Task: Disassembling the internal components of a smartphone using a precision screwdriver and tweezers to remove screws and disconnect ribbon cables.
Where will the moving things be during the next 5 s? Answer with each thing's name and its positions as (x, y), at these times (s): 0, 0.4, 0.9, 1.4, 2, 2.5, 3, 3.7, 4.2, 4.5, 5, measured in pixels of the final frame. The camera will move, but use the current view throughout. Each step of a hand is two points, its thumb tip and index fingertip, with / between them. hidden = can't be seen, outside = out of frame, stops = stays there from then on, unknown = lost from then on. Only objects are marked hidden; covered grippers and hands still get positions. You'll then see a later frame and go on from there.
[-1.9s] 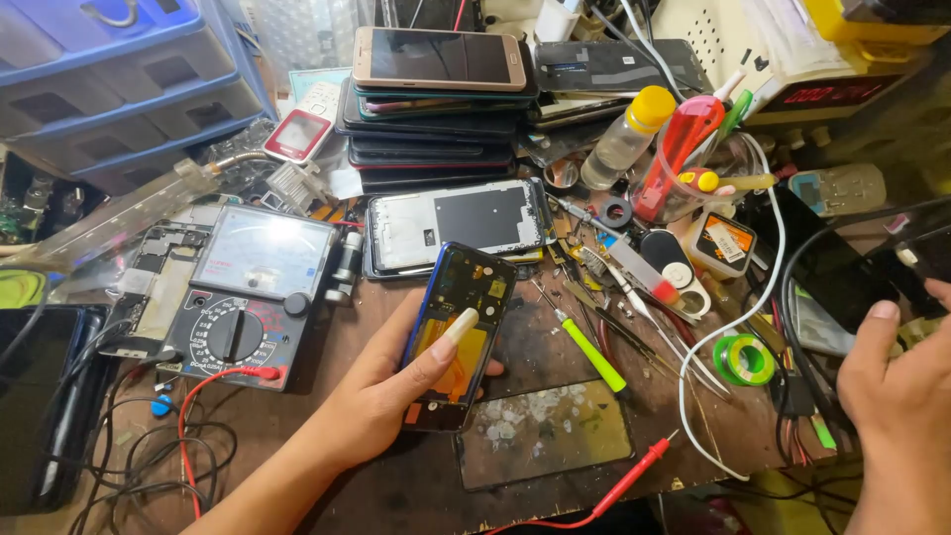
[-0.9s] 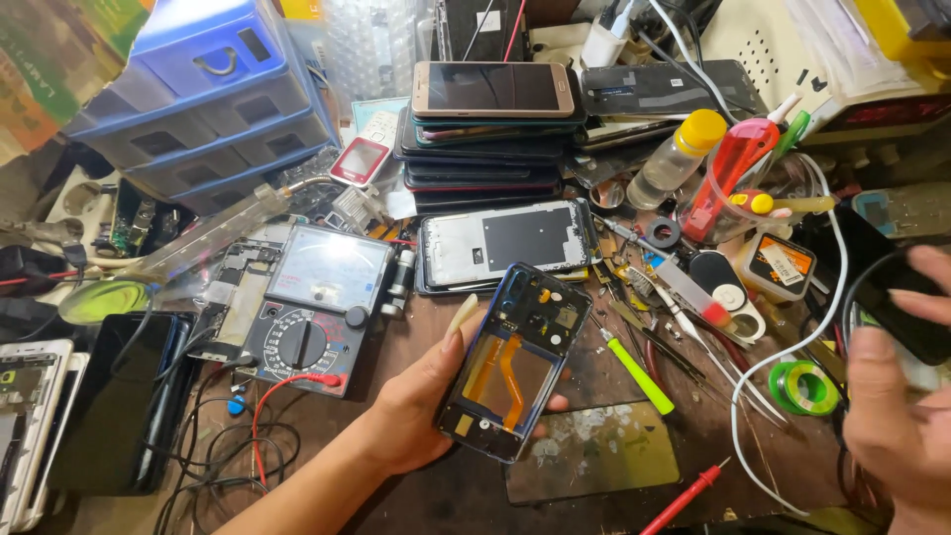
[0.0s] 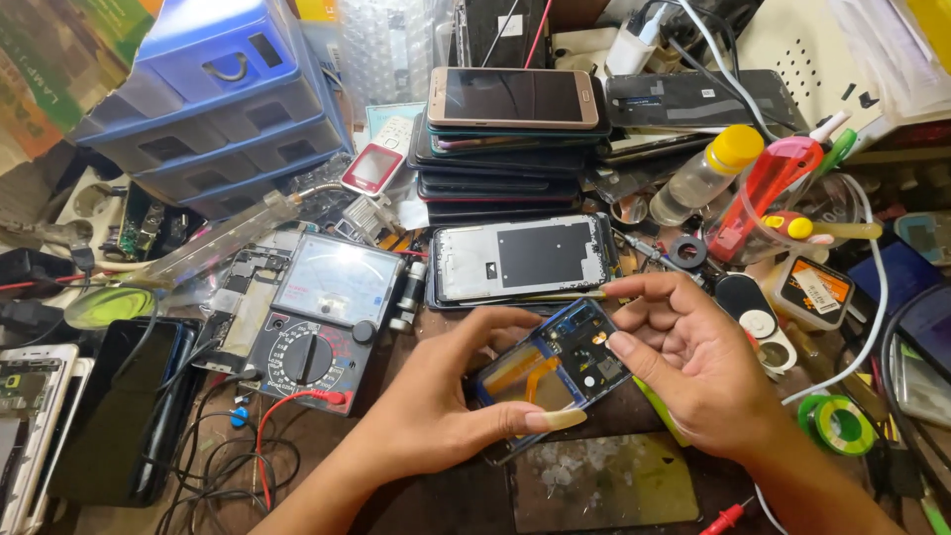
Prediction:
opened blue smartphone with orange ribbon cables: (545, 377) (548, 365) (543, 378) (526, 392) (521, 388) stops
lime green precision screwdriver: (655, 401) (655, 401) (655, 401) (655, 401) (658, 395) (684, 399) (732, 344) (647, 354) (680, 315) (655, 318) (628, 311)
left hand: (548, 417)/(541, 329) (565, 414)/(548, 315) (549, 434)/(549, 326) (538, 452)/(544, 348) (532, 455)/(536, 345) (536, 445)/(538, 344) (528, 442)/(532, 341) (528, 447)/(534, 339) (529, 447)/(532, 339) (521, 444)/(504, 351) (529, 435)/(509, 351)
right hand: (615, 340)/(612, 294) (611, 355)/(605, 298) (666, 379)/(663, 330) (653, 436)/(667, 404) (660, 402)/(659, 384) (708, 393)/(713, 369) (754, 346)/(784, 324) (621, 380)/(648, 327) (655, 320)/(697, 283) (650, 321)/(715, 264) (621, 329)/(677, 287)

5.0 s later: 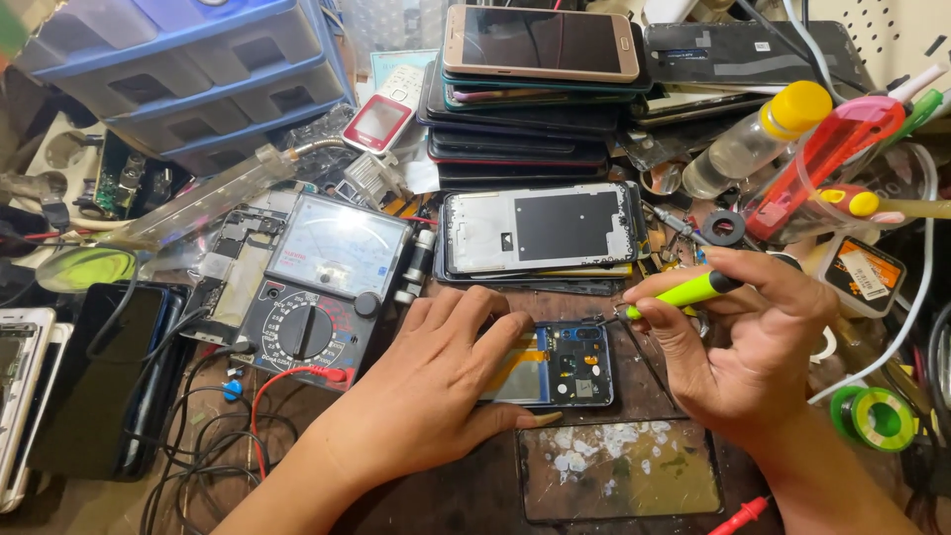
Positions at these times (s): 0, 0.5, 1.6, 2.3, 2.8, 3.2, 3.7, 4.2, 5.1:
lime green precision screwdriver: (681, 294) (682, 295) (647, 295) (648, 299) (655, 284) (663, 291) (656, 293) stops
left hand: (541, 420)/(524, 331) (542, 420)/(521, 334) (546, 424)/(523, 332) (542, 420)/(523, 332) (560, 425)/(535, 335) (444, 281)/(471, 308) (435, 270)/(455, 316) (441, 271)/(462, 321) (445, 270)/(465, 320)
right hand: (648, 311)/(718, 267) (642, 313)/(702, 264) (643, 315)/(644, 272) (647, 302)/(642, 278) (669, 280)/(645, 244) (671, 305)/(662, 258) (669, 286)/(662, 253) (683, 279)/(656, 237) (661, 290)/(656, 257)

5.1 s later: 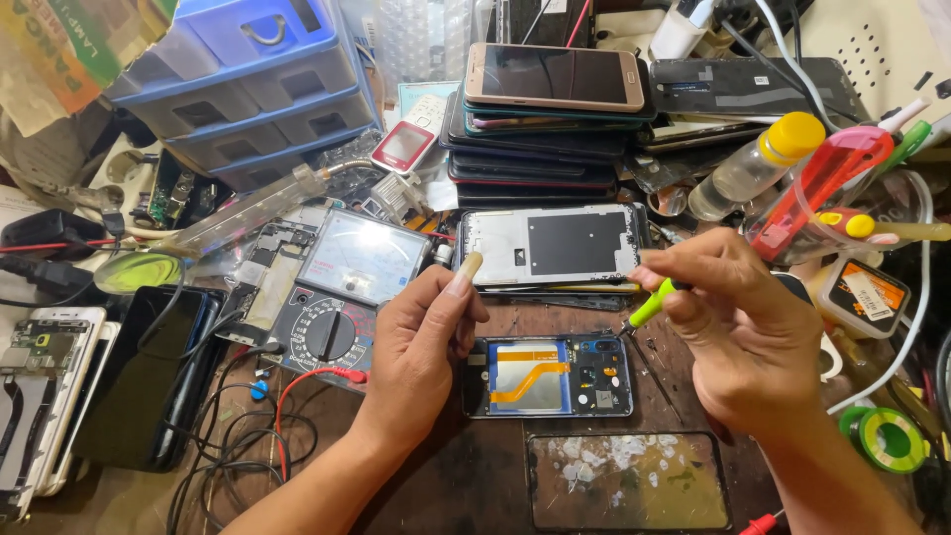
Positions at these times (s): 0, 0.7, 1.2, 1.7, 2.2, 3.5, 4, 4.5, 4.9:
lime green precision screwdriver: (654, 302) (652, 297) (651, 291) (657, 284) (646, 277) (687, 271) (682, 293) (640, 303) (639, 301)
left hand: (462, 278)/(479, 326) (472, 285)/(489, 333) (477, 287)/(490, 335) (482, 288)/(496, 333) (559, 363)/(533, 314) (565, 373)/(539, 324) (576, 450)/(538, 362) (576, 440)/(533, 365) (578, 443)/(536, 363)
right hand: (664, 300)/(658, 269) (671, 288)/(658, 254) (648, 318)/(654, 252) (644, 291)/(662, 230) (639, 280)/(681, 232) (669, 269)/(760, 218) (661, 293)/(744, 254) (629, 314)/(694, 270) (626, 312)/(690, 270)

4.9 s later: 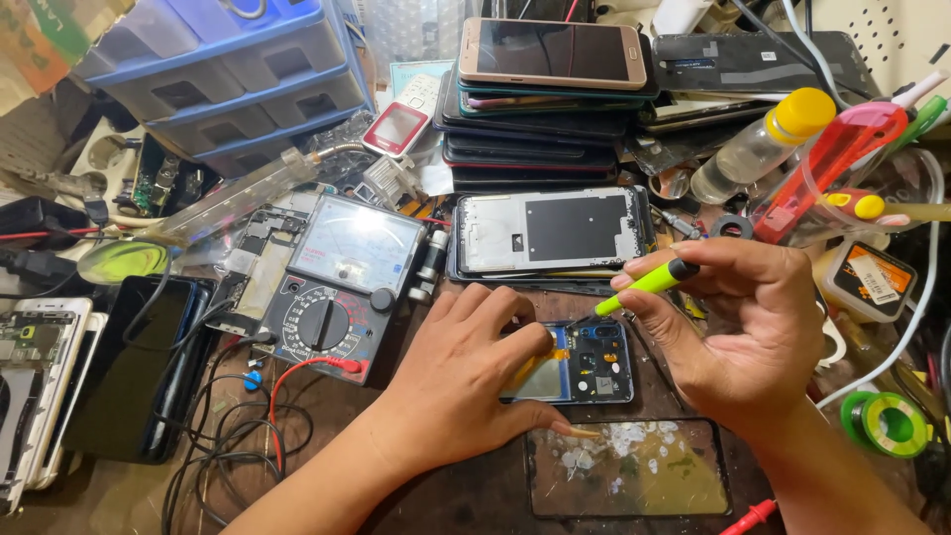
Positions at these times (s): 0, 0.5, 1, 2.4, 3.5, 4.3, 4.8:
lime green precision screwdriver: (640, 288) (583, 311) (591, 302) (597, 292) stops
right hand: (627, 300)/(694, 256) (587, 319)/(602, 300) (594, 325)/(599, 294) (621, 283)/(584, 259) (613, 304)/(592, 253) (616, 280)/(591, 244) (595, 306)/(588, 253)

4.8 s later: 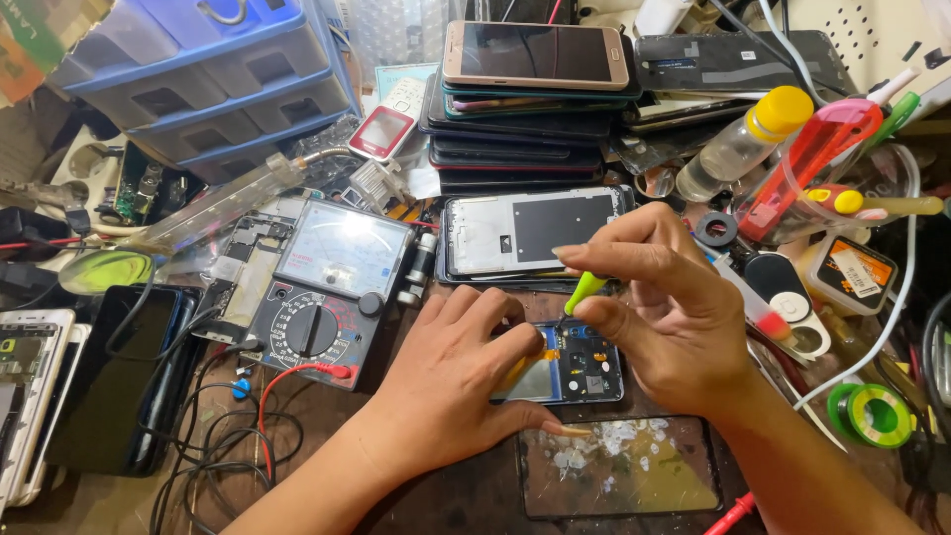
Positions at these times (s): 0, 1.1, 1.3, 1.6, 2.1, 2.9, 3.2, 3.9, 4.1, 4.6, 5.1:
lime green precision screwdriver: (585, 287) (606, 255) (597, 259) (597, 257) (596, 258) (643, 243) (696, 268) (693, 338) (686, 337) (679, 351) (667, 358)
left hand: (568, 428)/(520, 356) (565, 412)/(515, 327) (565, 410)/(513, 326) (569, 413)/(519, 329) (568, 411)/(519, 331) (566, 401)/(508, 333) (562, 430)/(517, 347) stops
right hand: (582, 306)/(574, 253) (611, 246)/(632, 206) (602, 249)/(624, 213) (604, 248)/(622, 212) (601, 247)/(619, 212) (649, 227)/(677, 186) (692, 248)/(749, 200) (691, 331)/(743, 307) (687, 332)/(734, 312) (664, 367)/(744, 337) (680, 378)/(724, 350)

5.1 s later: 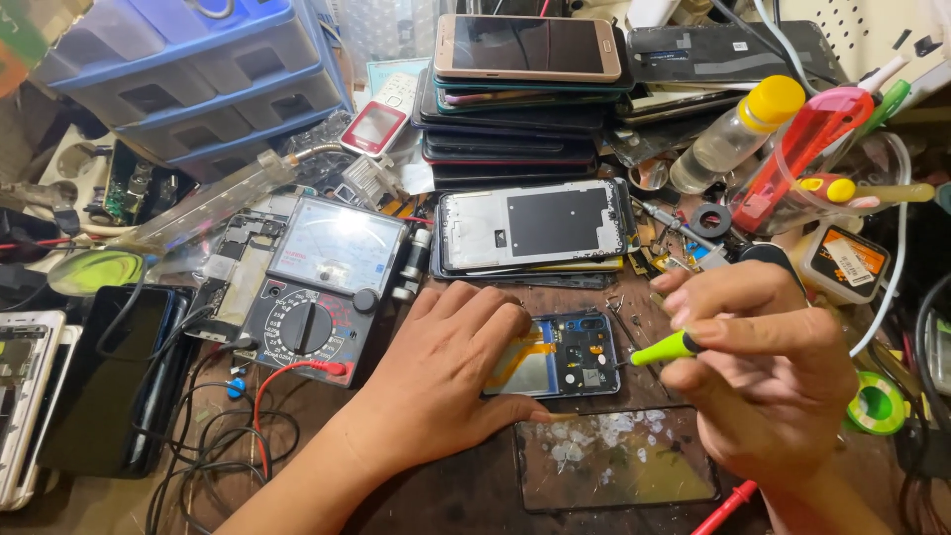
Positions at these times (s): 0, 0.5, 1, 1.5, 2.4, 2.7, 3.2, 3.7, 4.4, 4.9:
right hand: (676, 369)/(719, 340) (685, 374)/(669, 323) (702, 336)/(659, 315) (669, 380)/(661, 340) (682, 349)/(651, 319) (693, 347)/(658, 310) (670, 356)/(666, 322) (677, 353)/(650, 306) (663, 374)/(649, 309) (653, 348)/(661, 310)

